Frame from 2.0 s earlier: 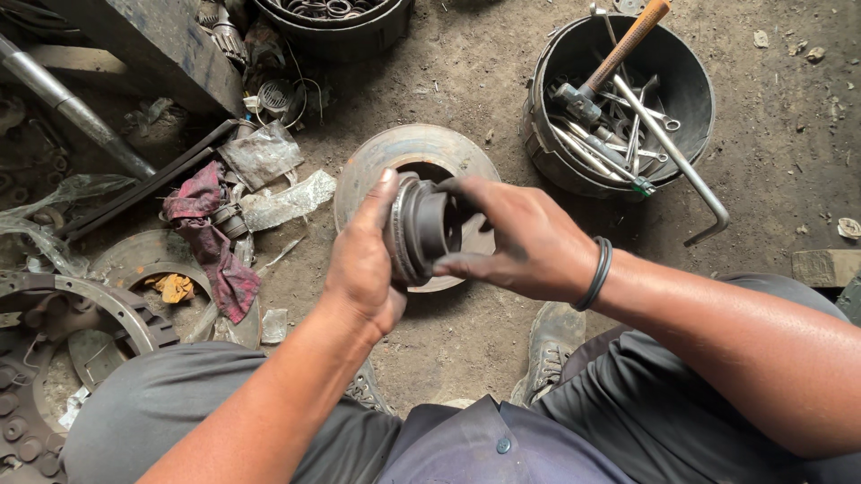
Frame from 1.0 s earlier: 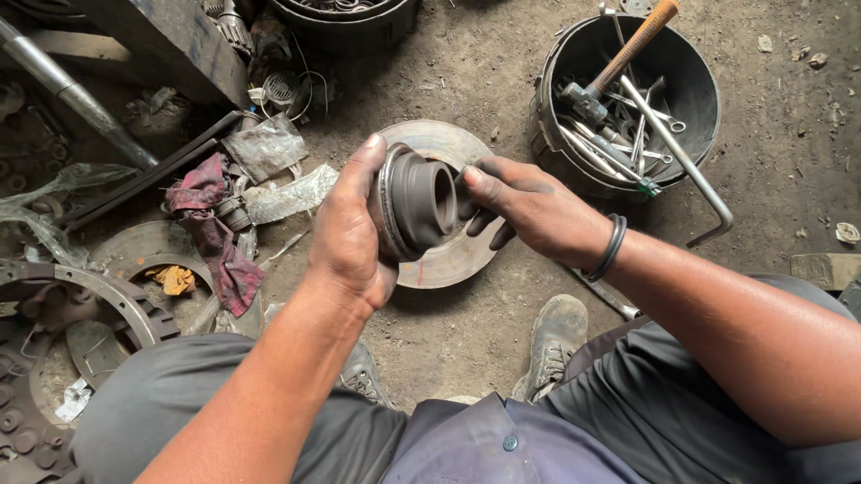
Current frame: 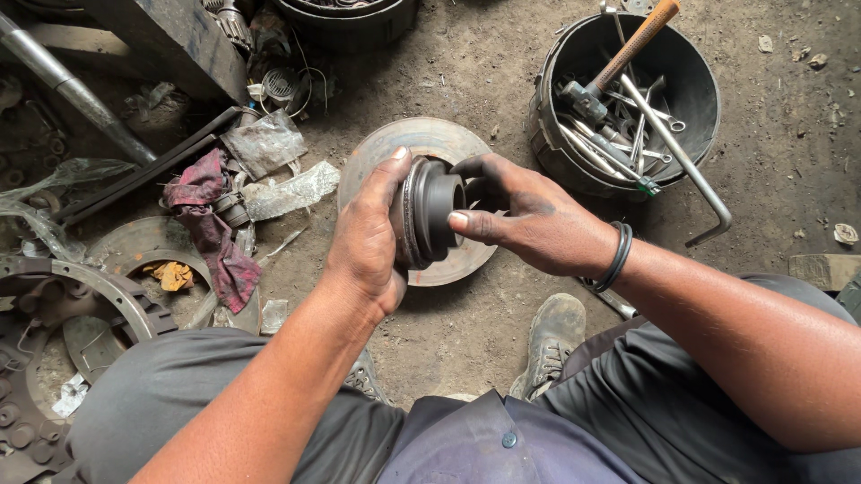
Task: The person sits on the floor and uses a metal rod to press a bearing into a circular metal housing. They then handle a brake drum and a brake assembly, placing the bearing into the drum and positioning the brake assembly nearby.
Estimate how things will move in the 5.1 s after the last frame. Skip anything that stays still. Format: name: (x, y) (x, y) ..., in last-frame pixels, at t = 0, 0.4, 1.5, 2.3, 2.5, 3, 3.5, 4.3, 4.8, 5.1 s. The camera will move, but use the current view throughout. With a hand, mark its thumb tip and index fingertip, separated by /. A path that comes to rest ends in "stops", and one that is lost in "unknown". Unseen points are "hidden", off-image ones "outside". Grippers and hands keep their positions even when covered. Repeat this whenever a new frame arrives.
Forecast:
round steel release bearing with dark hub: (426, 211) (426, 210) (425, 207) (414, 194) (415, 206) (414, 213) (413, 207) (425, 214) (434, 220) (434, 217)
left hand: (395, 155)/(429, 167) (394, 156)/(426, 165) (402, 148)/(439, 153) (382, 133)/(424, 149) (386, 140)/(425, 150) (388, 148)/(417, 154) (386, 147)/(409, 149) (402, 160)/(423, 165) (412, 169)/(429, 169) (413, 171)/(428, 169)
right hand: (457, 223)/(450, 183) (456, 226)/(450, 199) (498, 245)/(467, 207) (471, 249)/(453, 183) (461, 232)/(427, 162) (450, 254)/(433, 171) (457, 199)/(444, 183) (438, 227)/(427, 187) (431, 260)/(447, 177) (428, 267)/(447, 177)

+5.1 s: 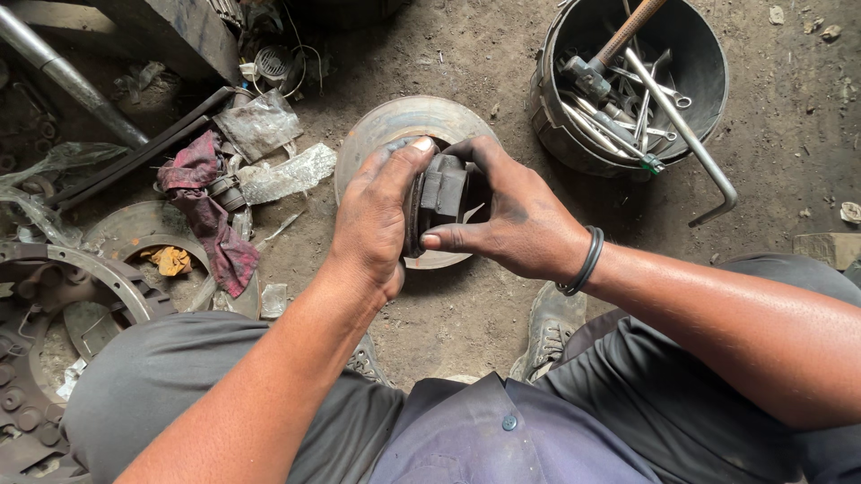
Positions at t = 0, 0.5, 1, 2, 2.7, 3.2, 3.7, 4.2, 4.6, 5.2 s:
round steel release bearing with dark hub: (436, 196) (436, 190) (444, 190) (448, 191) (467, 178) (482, 179) (484, 181) (468, 184) (452, 187) (430, 175)
left hand: (414, 148)/(429, 147) (415, 139)/(431, 137) (423, 140)/(436, 131) (424, 142)/(439, 132) (501, 211)/(441, 119) (532, 235)/(441, 117) (532, 239)/(448, 118) (496, 200)/(465, 140) (412, 132)/(457, 156) (395, 123)/(444, 144)
right hand: (429, 246)/(449, 155) (432, 236)/(446, 143) (447, 241)/(454, 145) (449, 247)/(459, 150) (495, 223)/(472, 137) (522, 229)/(480, 134) (527, 228)/(482, 138) (516, 165)/(483, 163) (494, 227)/(481, 153) (485, 173)/(480, 127)

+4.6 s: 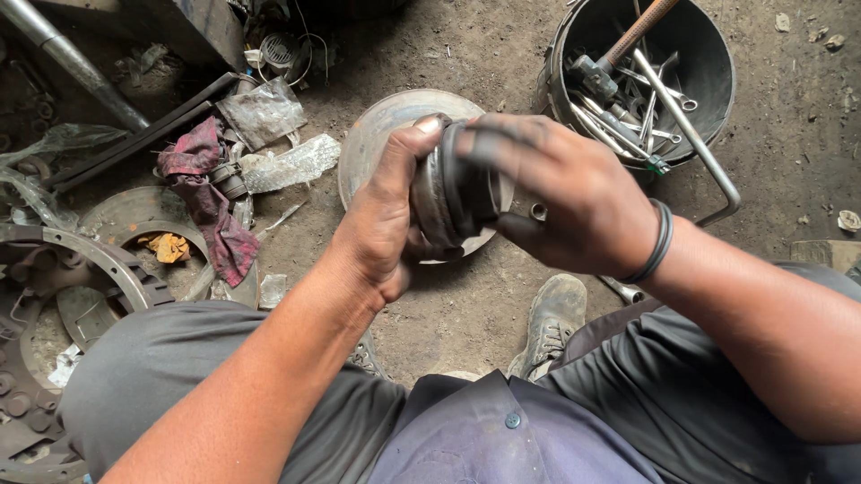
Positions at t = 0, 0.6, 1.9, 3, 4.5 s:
round steel release bearing with dark hub: (457, 186) (436, 173) (471, 200) (438, 175) (442, 182)
left hand: (419, 129)/(462, 155) (402, 119)/(450, 142) (455, 159)/(472, 172) (407, 119)/(449, 146) (413, 122)/(457, 156)
right hand: (499, 228)/(489, 153) (491, 173)/(486, 126) (493, 158)/(469, 180) (487, 176)/(475, 156) (481, 197)/(454, 141)

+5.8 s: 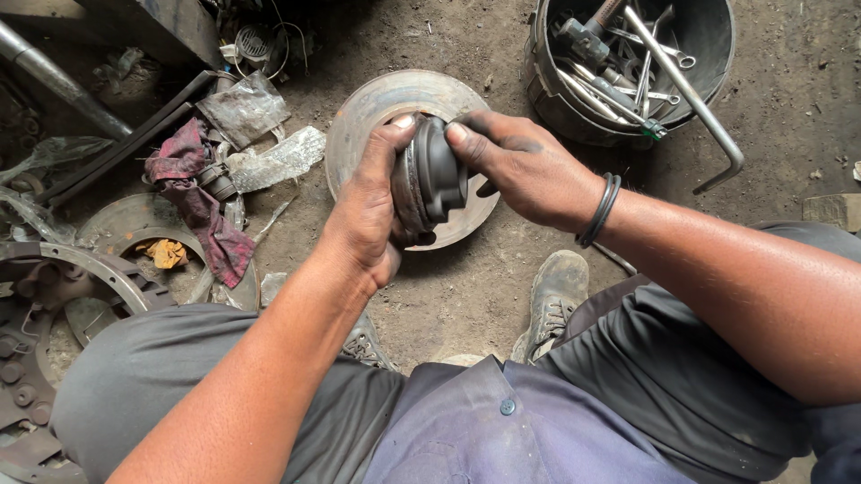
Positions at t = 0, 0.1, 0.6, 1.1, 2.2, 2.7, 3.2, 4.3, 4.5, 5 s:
round steel release bearing with dark hub: (429, 172) (431, 176) (467, 170) (478, 163) (460, 157) (466, 175) (464, 174) (474, 181) (478, 178) (491, 180)
left hand: (402, 118)/(438, 139) (405, 119)/(438, 145) (423, 143)/(428, 145) (442, 162)/(444, 164) (426, 151)/(435, 163) (445, 167)/(444, 181) (443, 166)/(436, 177) (455, 183)/(436, 169) (463, 175)/(447, 159) (468, 156)/(438, 147)
right hand: (455, 135)/(445, 145) (455, 135)/(436, 150) (496, 87)/(449, 132) (514, 80)/(463, 124) (496, 82)/(447, 126) (469, 141)/(462, 146) (472, 146)/(468, 150) (486, 174)/(485, 165) (490, 171)/(491, 165) (497, 165)/(493, 150)

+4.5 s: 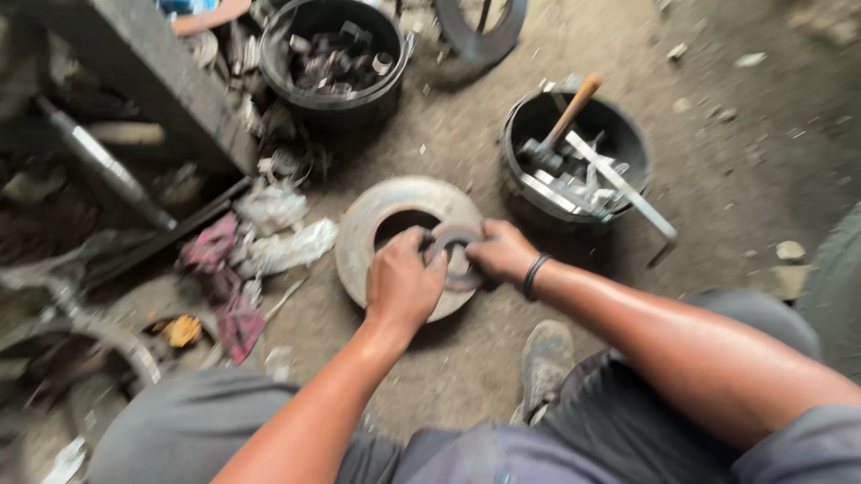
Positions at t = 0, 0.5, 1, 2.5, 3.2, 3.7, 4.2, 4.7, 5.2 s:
round steel release bearing with dark hub: (456, 257) (467, 257) (445, 219) (429, 297) (429, 297) (429, 297) (429, 297) (429, 297) (426, 286)
dirty maroon rag: (223, 284) (223, 284) (223, 284) (223, 284) (186, 242) (215, 164) (265, 215) (91, 151) hidden
left hand: (444, 254)/(430, 242) (448, 239)/(422, 232) (426, 203)/(408, 203) (232, 187)/(224, 185) (189, 254)/(187, 252) (135, 86)/(150, 89) (154, 124)/(148, 113) (277, 154)/(244, 141) (407, 287)/(399, 282)
right hand: (467, 251)/(468, 245) (472, 246)/(468, 234) (465, 194)/(468, 204) (451, 279)/(465, 272) (458, 264)/(470, 263) (482, 254)/(493, 250) (464, 257)/(474, 252) (470, 267)/(480, 263) (451, 279)/(463, 274)

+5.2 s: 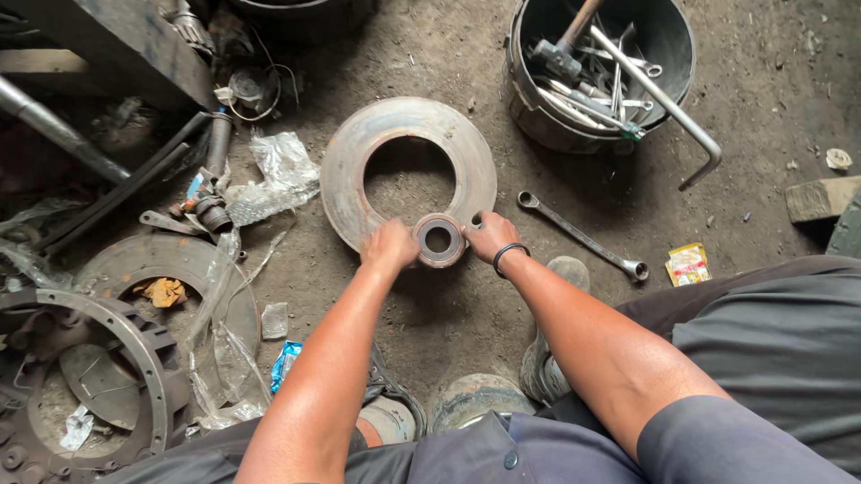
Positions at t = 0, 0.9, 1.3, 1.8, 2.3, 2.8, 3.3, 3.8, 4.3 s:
round steel release bearing with dark hub: (437, 239) (437, 241) (437, 238) (446, 239) (434, 223) (443, 229) (437, 231) (453, 224) (441, 234)
left hand: (415, 240)/(406, 235) (423, 236)/(409, 237) (422, 234)/(408, 232) (442, 249)/(432, 229) (416, 230)/(399, 208) (415, 250)/(416, 218) (418, 253)/(418, 223) (385, 236)/(382, 228) (400, 252)/(404, 223)
right hand: (464, 228)/(477, 220) (453, 238)/(458, 242) (453, 234)/(461, 236) (461, 247)/(462, 216) (410, 286)/(420, 268) (456, 241)/(458, 206) (459, 246)/(455, 207) (406, 307)/(399, 286) (453, 249)/(453, 208)

